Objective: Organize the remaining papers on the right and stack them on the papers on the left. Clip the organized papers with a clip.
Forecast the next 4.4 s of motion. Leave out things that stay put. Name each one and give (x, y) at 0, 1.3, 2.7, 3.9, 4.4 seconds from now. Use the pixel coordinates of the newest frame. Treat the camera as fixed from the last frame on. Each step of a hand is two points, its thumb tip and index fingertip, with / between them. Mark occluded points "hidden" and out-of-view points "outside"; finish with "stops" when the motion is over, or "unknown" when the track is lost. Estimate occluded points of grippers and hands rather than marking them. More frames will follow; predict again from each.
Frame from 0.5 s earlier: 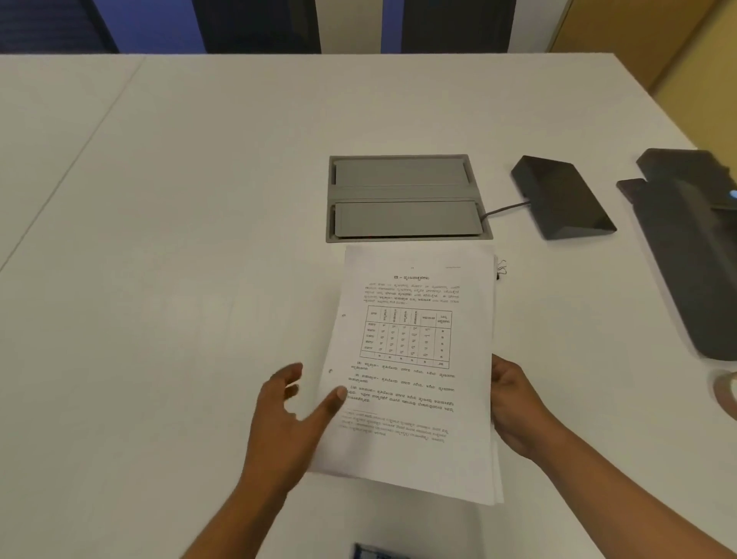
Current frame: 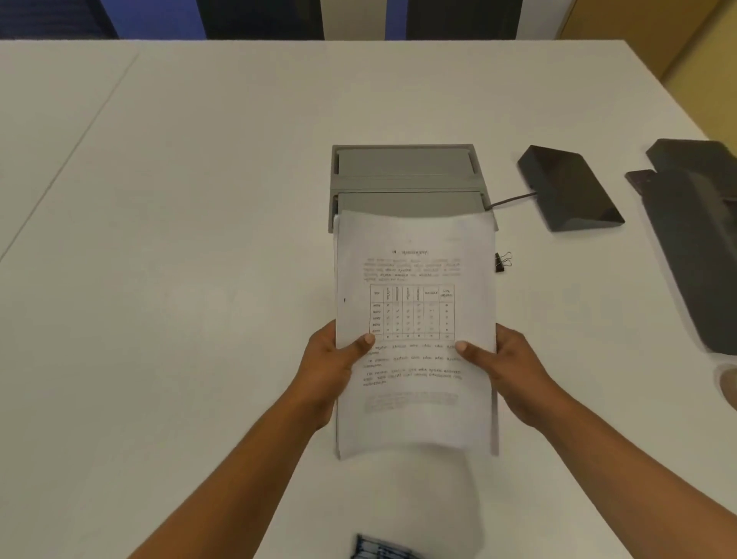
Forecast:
stack of printed papers: (416, 332) (422, 304) (399, 345) (396, 349) (394, 350)
black binder clip: (501, 263) (501, 263) (501, 263) (401, 262) (390, 267)
left hand: (373, 337)/(374, 318) (384, 304)/(380, 283) (360, 288)/(364, 281) stops
right hand: (456, 340)/(449, 323) (441, 325)/(449, 290) (499, 278)/(504, 279) (412, 267)/(407, 251) (400, 265)/(401, 261)

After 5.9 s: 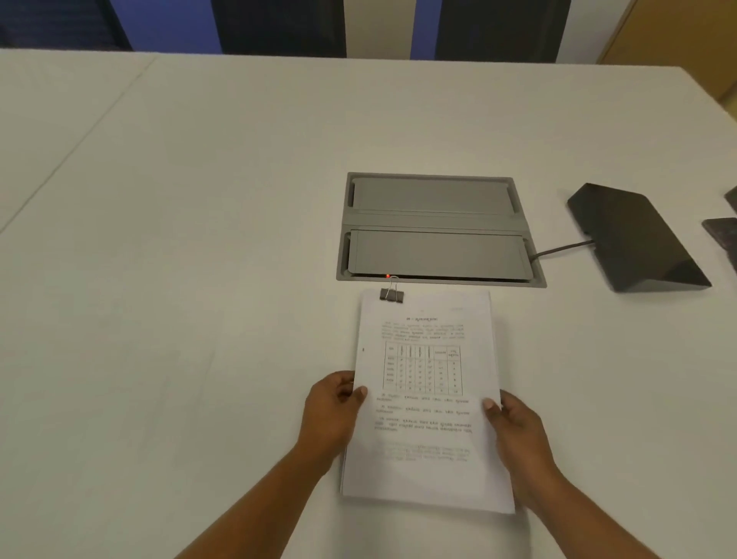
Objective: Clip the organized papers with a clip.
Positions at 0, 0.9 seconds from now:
stack of printed papers: (426, 394) (412, 384)
black binder clip: (391, 295) (376, 298)
left hand: (363, 387)/(364, 376) (379, 419)/(348, 370)
right hand: (487, 402)/(473, 395) (443, 424)/(464, 375)

